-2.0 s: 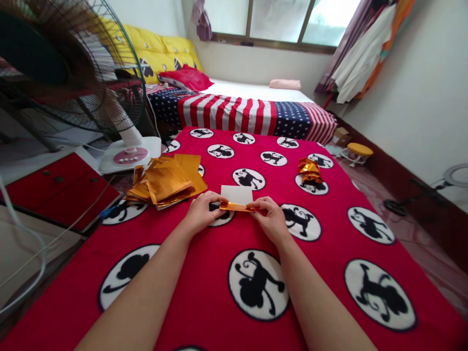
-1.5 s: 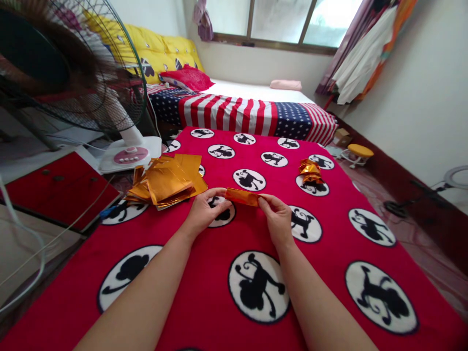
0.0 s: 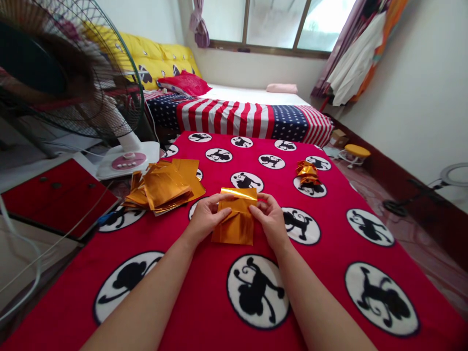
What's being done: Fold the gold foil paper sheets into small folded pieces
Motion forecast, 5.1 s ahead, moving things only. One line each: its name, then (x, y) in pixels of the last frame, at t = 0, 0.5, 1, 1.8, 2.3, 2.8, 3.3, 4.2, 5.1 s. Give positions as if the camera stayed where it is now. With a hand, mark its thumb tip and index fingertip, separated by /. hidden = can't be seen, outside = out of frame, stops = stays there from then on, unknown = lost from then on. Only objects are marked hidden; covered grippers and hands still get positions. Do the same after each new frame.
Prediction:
left hand: (235, 210)/(234, 197) (234, 213)/(235, 196) (235, 213)/(235, 205) (233, 208)/(232, 209) (231, 207)/(231, 208) (232, 208)/(226, 207) stops
right hand: (251, 206)/(255, 198) (244, 213)/(246, 203) (243, 215)/(244, 205) (246, 209)/(244, 209) (248, 209)/(249, 210) (247, 209)/(252, 207) (249, 208)/(251, 202) stops

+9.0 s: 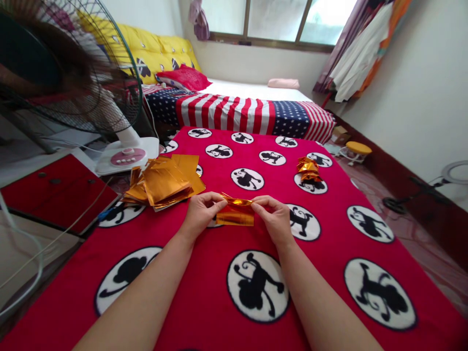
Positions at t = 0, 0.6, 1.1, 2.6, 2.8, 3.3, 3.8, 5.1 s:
left hand: (229, 203)/(225, 204) (228, 203)/(225, 205) (229, 203)/(226, 204) (229, 201)/(226, 201) (229, 202)/(225, 192) (229, 202)/(226, 199) stops

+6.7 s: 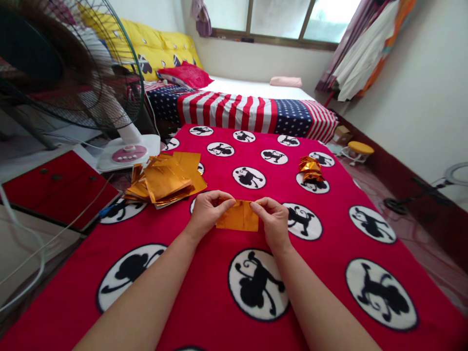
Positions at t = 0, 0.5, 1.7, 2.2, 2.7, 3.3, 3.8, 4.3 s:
left hand: (236, 201)/(234, 202) (237, 202)/(236, 205) (243, 212)/(241, 202) (233, 210)/(238, 199) (239, 211)/(234, 197) (237, 208)/(228, 195) (233, 208)/(222, 195) (230, 205)/(219, 192)
right hand: (252, 204)/(254, 209) (244, 209)/(245, 208) (243, 210)/(247, 212) (243, 212)/(246, 213) (242, 212)/(245, 212) (244, 212)/(246, 214) (247, 213)/(245, 216) (251, 204)/(253, 198)

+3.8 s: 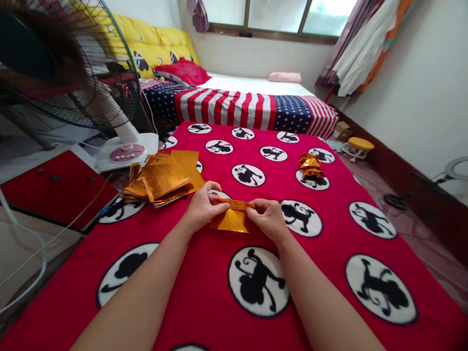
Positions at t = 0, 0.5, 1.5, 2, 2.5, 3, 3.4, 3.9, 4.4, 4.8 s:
gold foil sheet with white back: (233, 216) (232, 214) (236, 218) (238, 216) (239, 220) (234, 215) (250, 195) (233, 185) (234, 220) (237, 211)
left hand: (232, 206)/(221, 193) (229, 202)/(218, 190) (229, 210)/(229, 191) (230, 204)/(231, 197) (237, 203)/(234, 204) (228, 199)/(229, 200) (220, 184)/(216, 196) (236, 193)/(234, 200) (231, 219)/(234, 218) (236, 205)/(232, 209)
right hand: (247, 210)/(244, 214) (250, 202)/(253, 195) (242, 209)/(251, 197) (244, 209)/(252, 197) (242, 205)/(243, 210) (244, 206)/(242, 207) (266, 194)/(263, 192) (233, 212)/(231, 209) (252, 198)/(251, 188) (249, 200)/(249, 204)

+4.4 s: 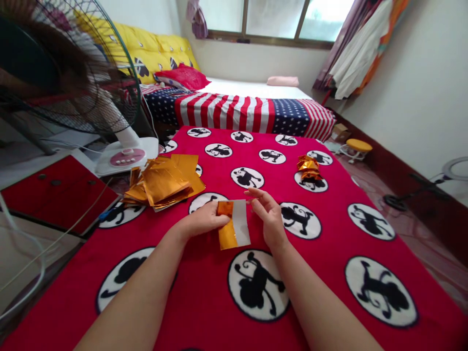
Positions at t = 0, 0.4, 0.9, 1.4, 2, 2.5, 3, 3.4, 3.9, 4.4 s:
gold foil sheet with white back: (233, 223) (236, 214) (238, 222) (235, 214) (243, 208) (244, 208) (242, 206) (242, 210) (242, 212) (238, 211)
left hand: (230, 222)/(233, 221) (235, 208)/(231, 212) (241, 207)/(239, 209) (232, 198)/(232, 202) (226, 206)/(230, 200) (231, 210)/(236, 201) (235, 214)/(237, 204) (233, 213)/(236, 207) (235, 217)/(240, 208) (228, 206)/(235, 203)
right hand: (251, 201)/(249, 191) (247, 203)/(248, 207) (243, 206)/(245, 210) (249, 204)/(246, 202) (255, 199)/(256, 198) (256, 199)/(256, 197) (252, 201)/(253, 195) (254, 199)/(253, 196) (255, 199)/(254, 196) (259, 201)/(256, 202)

